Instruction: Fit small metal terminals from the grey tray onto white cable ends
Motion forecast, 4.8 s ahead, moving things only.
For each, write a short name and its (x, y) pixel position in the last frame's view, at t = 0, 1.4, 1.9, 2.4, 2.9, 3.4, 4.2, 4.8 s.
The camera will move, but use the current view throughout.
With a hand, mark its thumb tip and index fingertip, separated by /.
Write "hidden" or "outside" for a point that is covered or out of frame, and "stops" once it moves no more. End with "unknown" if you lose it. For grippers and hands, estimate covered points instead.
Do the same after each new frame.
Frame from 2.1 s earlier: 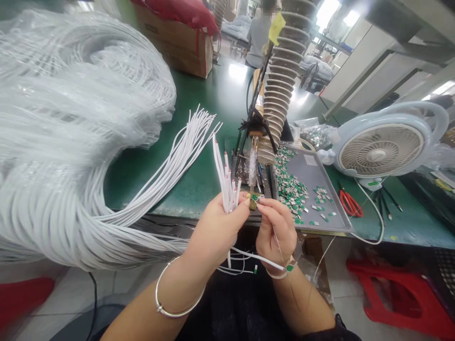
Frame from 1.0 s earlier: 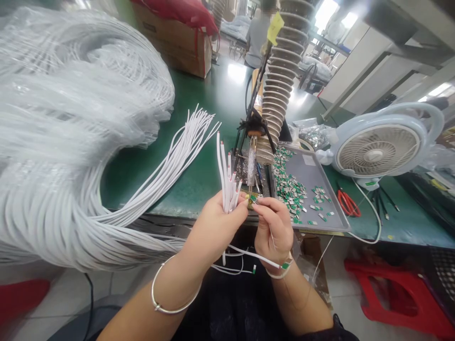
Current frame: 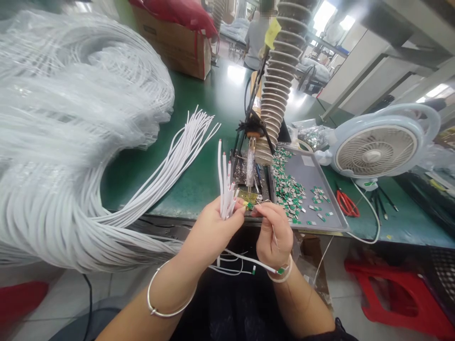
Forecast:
bunch of white cables: (227, 197) (227, 196) (228, 193) (227, 196) (227, 216) (222, 219) (223, 219) (224, 212)
thin solder wire: (272, 237) (275, 235) (276, 234) (276, 235) (274, 253) (314, 227) (311, 229) (281, 235)
small green and metal terminal: (250, 206) (246, 197) (247, 195) (245, 195) (249, 221) hidden hidden hidden
small green and metal terminal: hidden hidden hidden hidden hidden hidden (292, 202) (262, 218)
left hand: (221, 205)/(218, 211) (220, 204)/(220, 205) (220, 200)/(220, 202) (219, 202)/(219, 202) (219, 220)/(220, 224) (215, 226)/(206, 237) (216, 232)/(213, 229) (218, 217)/(220, 222)
right hand: (240, 217)/(230, 208) (238, 214)/(229, 207) (236, 210)/(228, 202) (235, 214)/(226, 206) (235, 230)/(226, 223) (278, 210)/(268, 202) (269, 200)/(266, 202) (246, 222)/(241, 218)

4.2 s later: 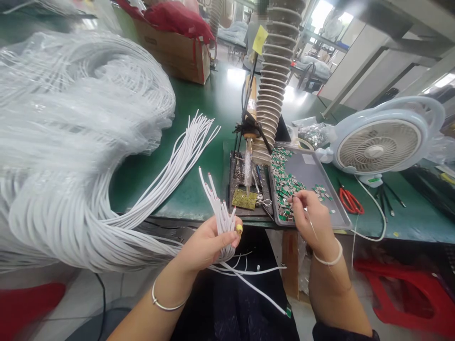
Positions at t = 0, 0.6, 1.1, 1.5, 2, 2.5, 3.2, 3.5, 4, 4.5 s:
bunch of white cables: (223, 218) (224, 211) (230, 209) (231, 210) (230, 206) (231, 201) (228, 195) (227, 195) (227, 197) (226, 204)
thin solder wire: (312, 226) (281, 232) (271, 231) (272, 232) (273, 235) (276, 240) (277, 235) (276, 235) (275, 236) (265, 226)
small green and metal terminal: (292, 200) (261, 217) (254, 215) (254, 215) (253, 211) (253, 205) (252, 196) (252, 197) (250, 198) (249, 211)
left hand: (217, 231)/(214, 228) (219, 216)/(221, 221) (225, 213)/(225, 212) (227, 219)/(228, 216) (223, 214)/(224, 213) (223, 208)/(224, 207) (221, 201)/(221, 202) (221, 200)/(221, 201) (220, 202)/(220, 204) (221, 213)/(220, 218)
right hand: (270, 199)/(266, 200) (246, 221)/(241, 217) (235, 220)/(232, 216) (235, 220)/(233, 217) (240, 222)/(233, 213) (239, 223)/(231, 213) (238, 216)/(230, 206) (237, 215)/(230, 206) (237, 218)/(229, 208) (233, 213)/(225, 212)

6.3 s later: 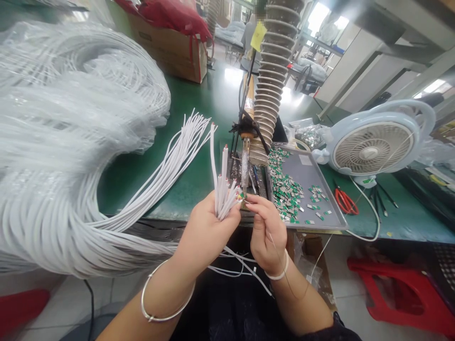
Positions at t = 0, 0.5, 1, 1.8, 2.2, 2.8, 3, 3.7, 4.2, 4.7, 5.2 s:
bunch of white cables: (223, 196) (228, 206) (215, 215) (223, 220) (224, 217) (218, 211) (220, 210) (222, 207) (222, 200) (221, 194) (221, 193)
thin solder wire: (272, 238) (271, 245) (293, 242) (296, 217) (300, 222) (279, 232) (272, 228) (272, 238) (274, 241) (272, 238) (270, 236)
small green and metal terminal: (242, 194) (243, 206) (270, 273) hidden hidden hidden hidden hidden hidden hidden hidden
small green and metal terminal: hidden hidden hidden hidden (284, 195) (257, 214) (250, 214) (248, 212) (248, 205) (248, 200) (249, 198)
left hand: (215, 203)/(215, 203) (215, 214)/(218, 216) (207, 218)/(208, 226) (213, 239)/(215, 232) (211, 230)/(215, 229) (213, 217)/(213, 216) (216, 213)/(216, 213) (217, 212)/(217, 213) (219, 206)/(218, 207) (220, 203)/(218, 204) (220, 201)/(218, 201)
right hand: (232, 216)/(221, 206) (233, 223)/(222, 214) (258, 224)/(248, 214) (259, 198)/(254, 202) (263, 198)/(256, 197) (242, 218)/(236, 216) (236, 218)/(231, 215) (238, 225)/(230, 213) (237, 223)/(227, 214) (234, 218)/(225, 209) (234, 215)/(224, 205)

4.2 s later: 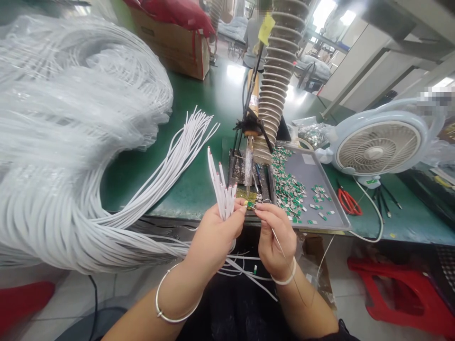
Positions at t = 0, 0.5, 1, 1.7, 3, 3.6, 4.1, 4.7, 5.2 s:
thin solder wire: (278, 242) (276, 239) (274, 236) (273, 237) (272, 237) (269, 229) (270, 235) stops
left hand: (222, 205)/(221, 206) (222, 202)/(221, 203) (223, 199)/(221, 200) (225, 201)/(221, 202) (222, 200)/(218, 203) (223, 212)/(220, 219) (220, 207)/(216, 214) (219, 203)/(218, 207) (219, 200)/(219, 202)
right hand: (239, 222)/(230, 213) (237, 217)/(228, 208) (237, 214)/(227, 204) (237, 217)/(227, 208) (235, 216)/(226, 206) (233, 214)/(226, 212) (234, 218)/(224, 211) (234, 214)/(221, 208) (233, 212)/(221, 205)

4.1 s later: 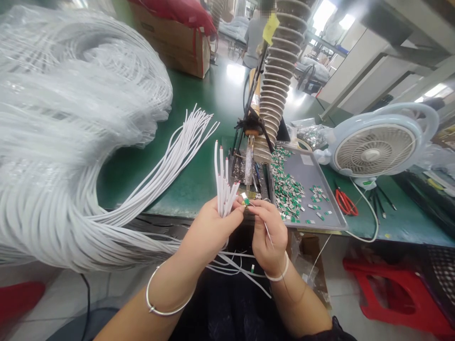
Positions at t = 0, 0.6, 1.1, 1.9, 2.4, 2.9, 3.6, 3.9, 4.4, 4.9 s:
bunch of white cables: (225, 195) (224, 191) (222, 190) (222, 193) (210, 214) (222, 214) (217, 211) (222, 210) stops
thin solder wire: (269, 234) (269, 234) (268, 232) (268, 235) (282, 239) (296, 218) (297, 226) (273, 228) (267, 228) (268, 229)
small green and metal terminal: (245, 200) (247, 197) (246, 198) (245, 196) (237, 211) (255, 222) (245, 232) (255, 243) (254, 237) (253, 240)
small green and metal terminal: hidden hidden hidden hidden hidden hidden (276, 209) (255, 211) (249, 210) (248, 211)
left hand: (219, 206)/(215, 213) (219, 202)/(217, 206) (219, 199)/(218, 201) (218, 202)/(216, 206) (207, 212)/(212, 219) (212, 225)/(214, 218) (212, 211)/(214, 217) (220, 216)/(217, 216) (216, 208)/(217, 207) (219, 212)/(220, 210)
right hand: (233, 217)/(223, 209) (233, 213)/(221, 207) (232, 211)/(221, 204) (232, 214)/(219, 207) (247, 225)/(238, 217) (255, 197)/(250, 196) (257, 208)/(252, 208) (238, 217)/(234, 215) (230, 216)/(227, 211) (230, 217)/(227, 214)

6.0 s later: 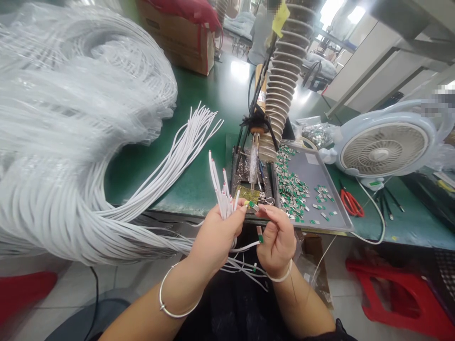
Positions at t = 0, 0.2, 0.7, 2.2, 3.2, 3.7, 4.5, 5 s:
bunch of white cables: (225, 201) (227, 198) (227, 194) (226, 195) (225, 194) (226, 203) (232, 197) (231, 192)
thin solder wire: (276, 237) (275, 237) (276, 238) (275, 238) (274, 236) (271, 228) (281, 233) (280, 232)
small green and metal terminal: (260, 236) (262, 234) (263, 230) (263, 230) (262, 232) (256, 234) (253, 228) (253, 222)
small green and metal terminal: (252, 206) (254, 202) (255, 199) (254, 197) (254, 198) (252, 211) (253, 199) (252, 193)
left hand: (226, 204)/(222, 204) (228, 202)/(224, 202) (228, 198)/(224, 199) (225, 196)/(224, 196) (226, 198)/(222, 198) (225, 211)/(221, 217) (225, 203)/(226, 203) (223, 198)/(223, 199)
right hand: (244, 226)/(240, 211) (240, 222)/(233, 211) (237, 216)/(231, 204) (237, 214)/(230, 201) (237, 215)/(230, 202) (237, 212)/(229, 211) (240, 214)/(234, 206) (236, 209)/(229, 201)

